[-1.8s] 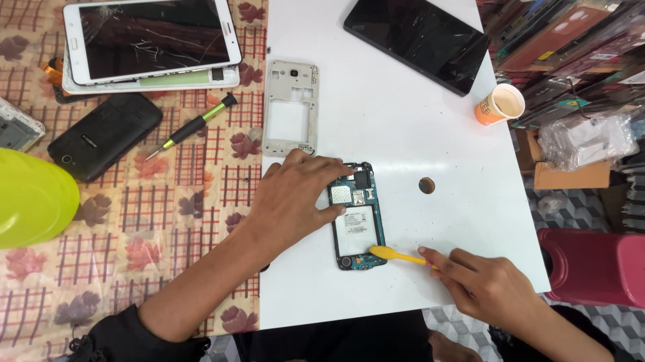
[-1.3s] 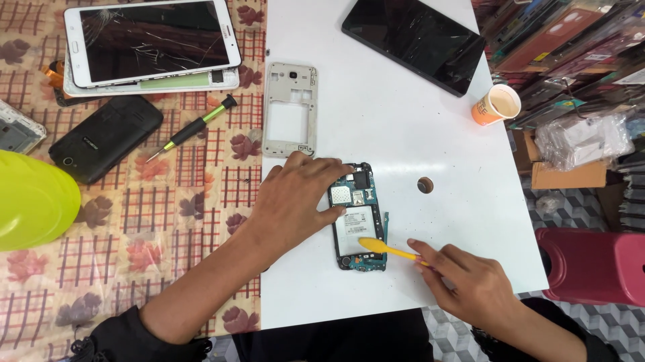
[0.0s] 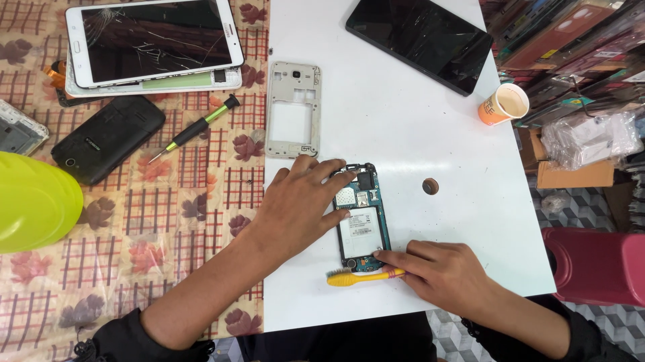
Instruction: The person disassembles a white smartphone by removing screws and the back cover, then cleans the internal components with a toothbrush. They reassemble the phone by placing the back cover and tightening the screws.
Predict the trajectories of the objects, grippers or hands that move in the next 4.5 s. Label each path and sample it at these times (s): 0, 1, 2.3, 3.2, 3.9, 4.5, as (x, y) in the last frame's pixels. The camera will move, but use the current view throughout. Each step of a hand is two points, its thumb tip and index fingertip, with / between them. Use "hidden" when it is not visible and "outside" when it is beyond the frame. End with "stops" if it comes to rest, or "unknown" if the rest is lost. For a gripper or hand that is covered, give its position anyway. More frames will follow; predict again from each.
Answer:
yellow and purple toothbrush: (388, 275) (391, 286) (385, 93) (415, 99) stops
opened smartphone body: (360, 218) (362, 219) (366, 232) (362, 221) (363, 238) (370, 208)
white phone back frame: (294, 110) (294, 110) (342, 182) (362, 219) (363, 236) (369, 207)
left hand: (345, 216)/(346, 174) (345, 218)/(347, 176) (362, 243)/(348, 212) (351, 226)/(332, 160) (344, 241)/(325, 181) (358, 195)/(354, 182)
right hand: (400, 274)/(379, 253) (387, 283)/(371, 267) (388, 132)/(381, 110) (364, 203)/(358, 173) (360, 215)/(360, 177) (381, 183)/(381, 162)

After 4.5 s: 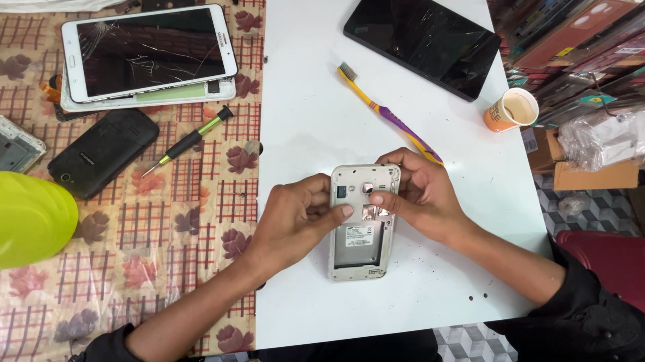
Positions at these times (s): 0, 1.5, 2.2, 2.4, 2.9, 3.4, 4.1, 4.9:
opened smartphone body: (363, 224) (356, 159) (348, 184) (344, 214) (350, 234) stops
white phone back frame: (363, 222) (356, 154) (348, 182) (344, 212) (350, 232) stops
green and black screwdriver: (190, 140) (190, 140) (190, 140) (190, 140) (242, 138) (292, 137) (415, 177) (402, 163)
left hand: (350, 211)/(348, 196) (349, 207)/(338, 200) (337, 183)/(318, 139) (327, 199)/(319, 157) (240, 141)/(236, 131) (278, 160)/(276, 152) (206, 183)/(211, 186) (317, 198)/(321, 191)
right hand: (375, 197)/(376, 174) (368, 207)/(361, 192) (367, 223)/(350, 189) (363, 225)/(368, 198) (373, 171)/(382, 170) (361, 190)/(375, 137) (433, 168)/(438, 167) (383, 178)/(430, 134)

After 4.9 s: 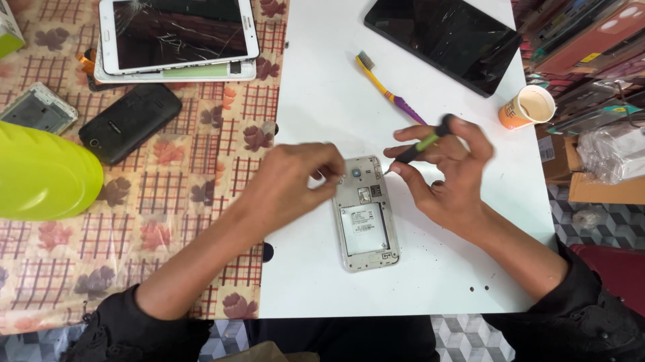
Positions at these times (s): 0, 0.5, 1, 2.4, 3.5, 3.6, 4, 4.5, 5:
opened smartphone body: (364, 214) (364, 214) (364, 214) (364, 214) (354, 205) stops
white phone back frame: (364, 212) (364, 212) (364, 212) (364, 212) (354, 203) stops
green and black screwdriver: (418, 148) (426, 196) (427, 198) (428, 219) (391, 249) (389, 251) (383, 255) (371, 246) (379, 268)
left hand: (332, 180)/(336, 174) (362, 211)/(364, 191) (361, 216)/(368, 191) (361, 219)/(375, 195) (341, 199)/(347, 174) stops
right hand: (397, 165)/(447, 120) (392, 211)/(479, 184) (456, 214)/(425, 182) (476, 218)/(398, 221) (376, 264)/(406, 243) (376, 265)/(407, 248) (371, 271)/(388, 261) (382, 265)/(389, 236) (381, 288)/(371, 260)

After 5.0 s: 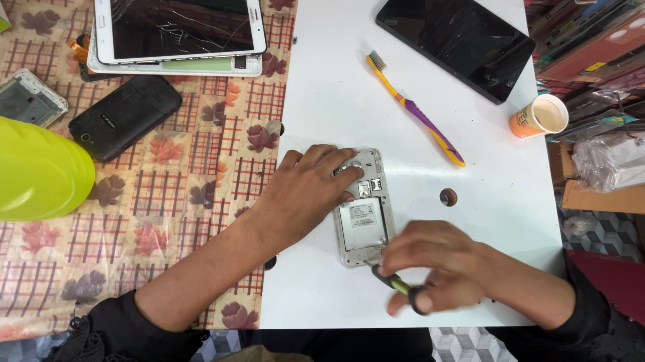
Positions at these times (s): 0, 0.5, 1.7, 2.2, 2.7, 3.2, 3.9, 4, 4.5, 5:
green and black screwdriver: (395, 283) (399, 268) (392, 282) (391, 284) (391, 277) (392, 270) (424, 267) (432, 268) (415, 264) (420, 258)
left hand: (347, 200)/(354, 174) (346, 201)/(354, 174) (346, 200)/(354, 173) (346, 200)/(354, 173) (345, 201)/(354, 173) (346, 200)/(355, 173) (285, 159)/(314, 128) (243, 151)/(259, 132) (235, 167)/(244, 173) (252, 152)/(259, 151)
right hand: (390, 298)/(384, 272) (384, 275)/(395, 273) (394, 286)/(394, 282) (380, 302)/(401, 292) (396, 295)/(386, 281) (382, 288)/(382, 266) (387, 278)/(421, 246) (394, 279)/(418, 252) (386, 270)/(428, 267) (392, 265)/(425, 251)

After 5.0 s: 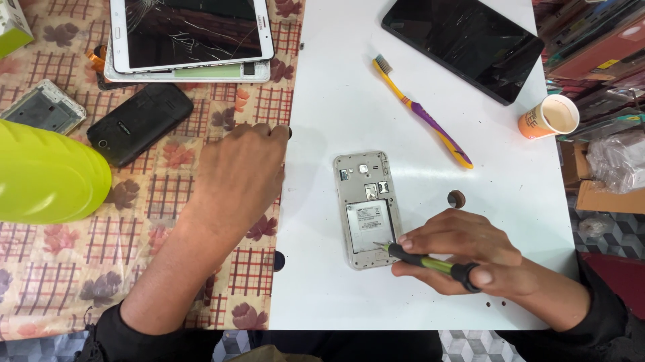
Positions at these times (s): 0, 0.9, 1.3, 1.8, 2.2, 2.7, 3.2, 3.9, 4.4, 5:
green and black screwdriver: (425, 261) (442, 238) (443, 240) (436, 254) (403, 276) (395, 284) (394, 282) (391, 281) (389, 273) (383, 287)
left hand: (259, 157)/(266, 156) (367, 234)/(385, 201) (366, 231)/(385, 202) (347, 226)/(376, 186) (312, 180)/(333, 152) (297, 165)/(290, 150) (241, 174)/(248, 176) (263, 176)/(266, 178) (335, 198)/(335, 191) (360, 231)/(359, 223)
right hand: (398, 268)/(430, 254) (505, 240)/(433, 234) (504, 243)/(430, 236) (432, 273)/(427, 241) (382, 282)/(415, 278) (408, 299)/(384, 268) (390, 288)/(393, 287) (397, 287)/(389, 276) (397, 285)/(375, 266) (392, 303)/(375, 273)

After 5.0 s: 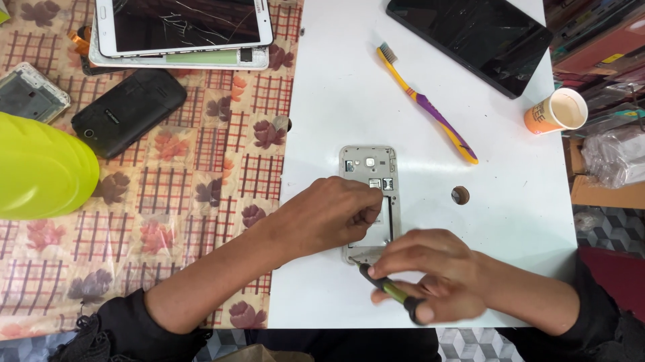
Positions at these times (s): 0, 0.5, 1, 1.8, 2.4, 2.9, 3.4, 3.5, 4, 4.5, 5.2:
opened smartphone body: (370, 205) (372, 206) (372, 206) (370, 208) (372, 207) (373, 209) (373, 209) (373, 209) (373, 209) (373, 209) (361, 193)
white phone back frame: (370, 203) (372, 204) (372, 204) (370, 206) (372, 205) (373, 207) (373, 207) (373, 207) (373, 207) (373, 207) (361, 191)
green and black screwdriver: (387, 287) (385, 291) (386, 292) (383, 302) (386, 273) (460, 235) (457, 259) (456, 260) (455, 259) (464, 259) (428, 269)
left hand: (363, 228)/(362, 219) (365, 227)/(365, 221) (372, 234)/(370, 225) (373, 230)/(371, 225) (373, 243)/(377, 227) (374, 233)/(383, 223) (379, 226)/(382, 215) (379, 227)/(382, 215) (380, 226)/(386, 216) (377, 222)/(384, 211) (364, 206)/(371, 193)
right hand: (396, 304)/(378, 272) (406, 310)/(367, 277) (404, 321)/(371, 283) (403, 329)/(390, 309) (391, 289)/(372, 267) (526, 240)/(438, 228) (524, 282)/(428, 247) (524, 283)/(425, 249) (521, 280)/(425, 247) (523, 276)/(430, 248) (463, 273)/(410, 258)

